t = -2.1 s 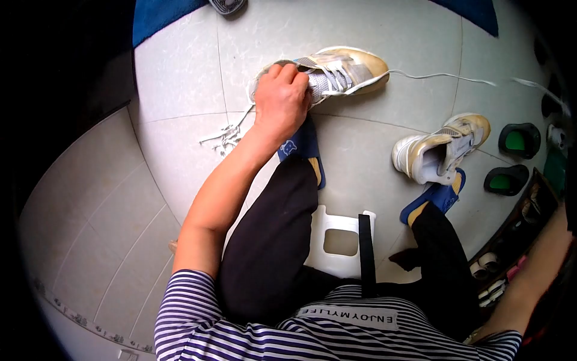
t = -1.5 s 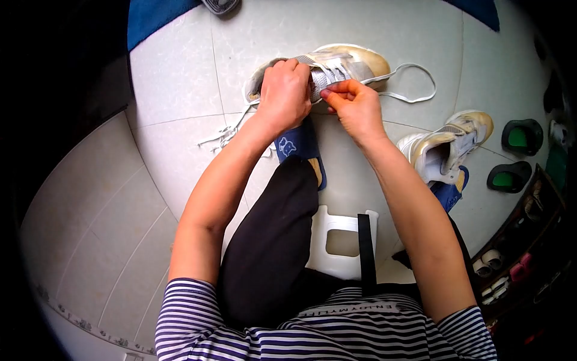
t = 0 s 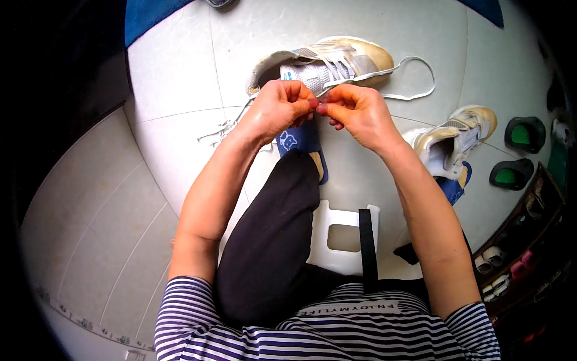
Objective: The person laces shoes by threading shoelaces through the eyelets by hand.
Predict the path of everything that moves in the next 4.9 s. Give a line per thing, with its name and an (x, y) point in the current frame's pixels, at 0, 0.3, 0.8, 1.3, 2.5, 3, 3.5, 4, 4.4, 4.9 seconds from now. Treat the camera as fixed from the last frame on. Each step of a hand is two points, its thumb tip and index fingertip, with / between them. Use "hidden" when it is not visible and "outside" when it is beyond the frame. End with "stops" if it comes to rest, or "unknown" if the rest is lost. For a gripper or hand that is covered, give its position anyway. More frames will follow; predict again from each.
white shoelace: (410, 60) (407, 58) (408, 58) (407, 58) (403, 58) (404, 58) (403, 60) (400, 62) stops
left hand: (318, 100)/(312, 109) (304, 78)/(303, 76) (302, 77)/(304, 72) (305, 78)/(309, 77) (310, 77)/(310, 74) (308, 76)/(308, 76) (310, 76)/(308, 74) (312, 83)/(309, 78) (312, 86)/(313, 84) (314, 85)/(314, 81)
right hand: (323, 109)/(324, 105) (321, 86)/(325, 86) (318, 84)/(325, 86) (315, 86)/(321, 88) (320, 73)/(325, 71) (319, 77)/(323, 70) (321, 74)/(329, 74) (321, 76)/(321, 83) (323, 83)/(324, 88) (325, 89)/(324, 89)

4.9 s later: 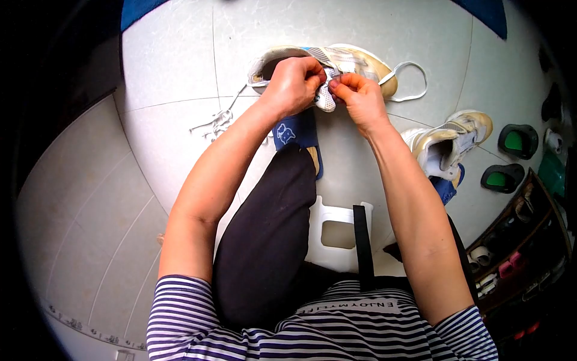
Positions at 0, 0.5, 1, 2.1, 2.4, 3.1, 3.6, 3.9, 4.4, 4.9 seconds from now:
white shoelace: (406, 63) (405, 62) (404, 61) (404, 60) (403, 59) (405, 62) (404, 63) (404, 62) (397, 60) (391, 56)
left hand: (320, 79)/(320, 75) (321, 80)/(316, 77) (316, 75)/(308, 72) (313, 79)/(313, 73) (315, 77)/(313, 72) (316, 81)/(317, 76) (315, 79)/(316, 75) (319, 78)/(317, 76) (318, 84)/(316, 75) (313, 79)/(312, 72)

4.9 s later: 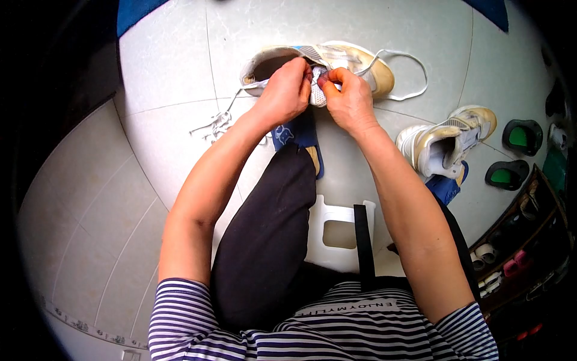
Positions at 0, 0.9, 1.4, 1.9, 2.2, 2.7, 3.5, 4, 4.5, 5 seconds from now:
white and tan sneaker: (319, 70) (288, 100) stops
white shoelace: (388, 51) (363, 76) stops
left hand: (307, 79)/(306, 72) (300, 353)/(302, 345) outside unknown
right hand: (326, 82)/(327, 81) (412, 334)/(424, 333) (424, 330)/(430, 324) outside/(410, 359) outside outside outside (351, 350)/(350, 347) outside/(324, 360) outside

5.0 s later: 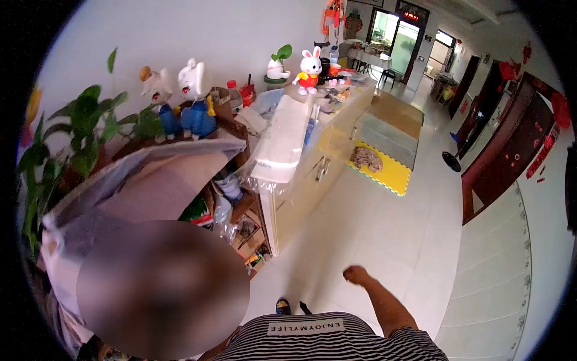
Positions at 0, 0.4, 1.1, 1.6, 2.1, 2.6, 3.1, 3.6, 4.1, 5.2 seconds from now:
left hand: (245, 319)/(244, 321) (262, 295)/(261, 299) (329, 295)/(328, 300) (350, 321)/(350, 324) outside outside outside outside outside outside
right hand: (343, 277)/(346, 278) (347, 145)/(345, 143) (326, 108)/(326, 108) (327, 252)/(323, 255) (307, 349)/(302, 347) outside outside outside outside outside

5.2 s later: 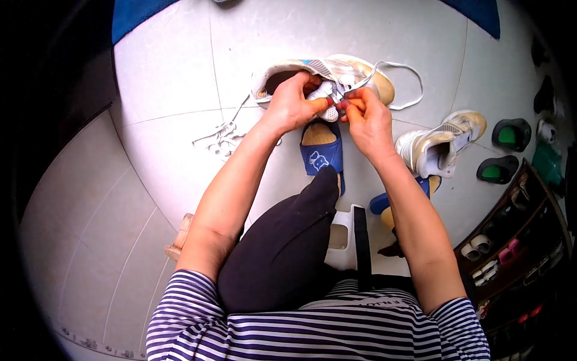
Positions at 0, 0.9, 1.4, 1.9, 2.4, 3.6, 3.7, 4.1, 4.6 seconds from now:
left hand: (329, 102)/(318, 84) (330, 97)/(323, 87) (330, 95)/(323, 89) (323, 94)/(323, 85) (326, 95)/(324, 87) (327, 95)/(325, 92) (326, 98)/(325, 93) (330, 104)/(330, 98) (325, 95)/(325, 95)
right hand: (348, 104)/(347, 101) (335, 100)/(336, 102) (336, 100)/(338, 100) (338, 105)/(341, 107) (336, 98)/(338, 100) (353, 130)/(354, 129) (349, 123)/(352, 124) (333, 115)/(333, 120) (338, 113)/(339, 117)

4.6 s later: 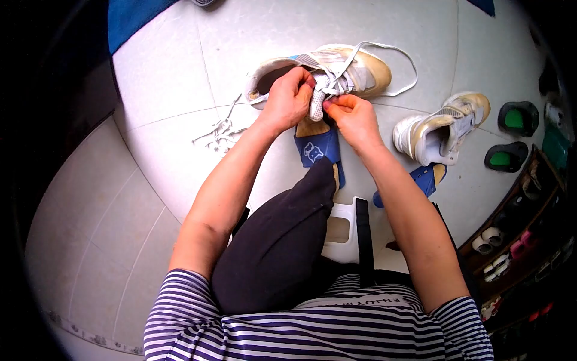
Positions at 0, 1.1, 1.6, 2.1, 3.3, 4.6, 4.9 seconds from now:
white and tan sneaker: (319, 77) (279, 72) (248, 64) (273, 70) (289, 101) (302, 94) (301, 93)
white shoelace: (363, 43) (211, 104) (242, 55) (289, 69) (195, 145) (210, 111) (210, 111)
left hand: (309, 84)/(309, 85) (95, 120)/(101, 119) (277, 83)/(247, 89) (282, 112)/(271, 101) (135, 217)/(134, 217) (282, 96)/(282, 89) (281, 91)/(283, 83)
right hand: (324, 102)/(327, 106) (301, 112)/(315, 117) (289, 34)/(292, 53) (310, 51)/(310, 54) (337, 87)/(339, 54) (304, 107)/(311, 107) (303, 110)/(310, 108)

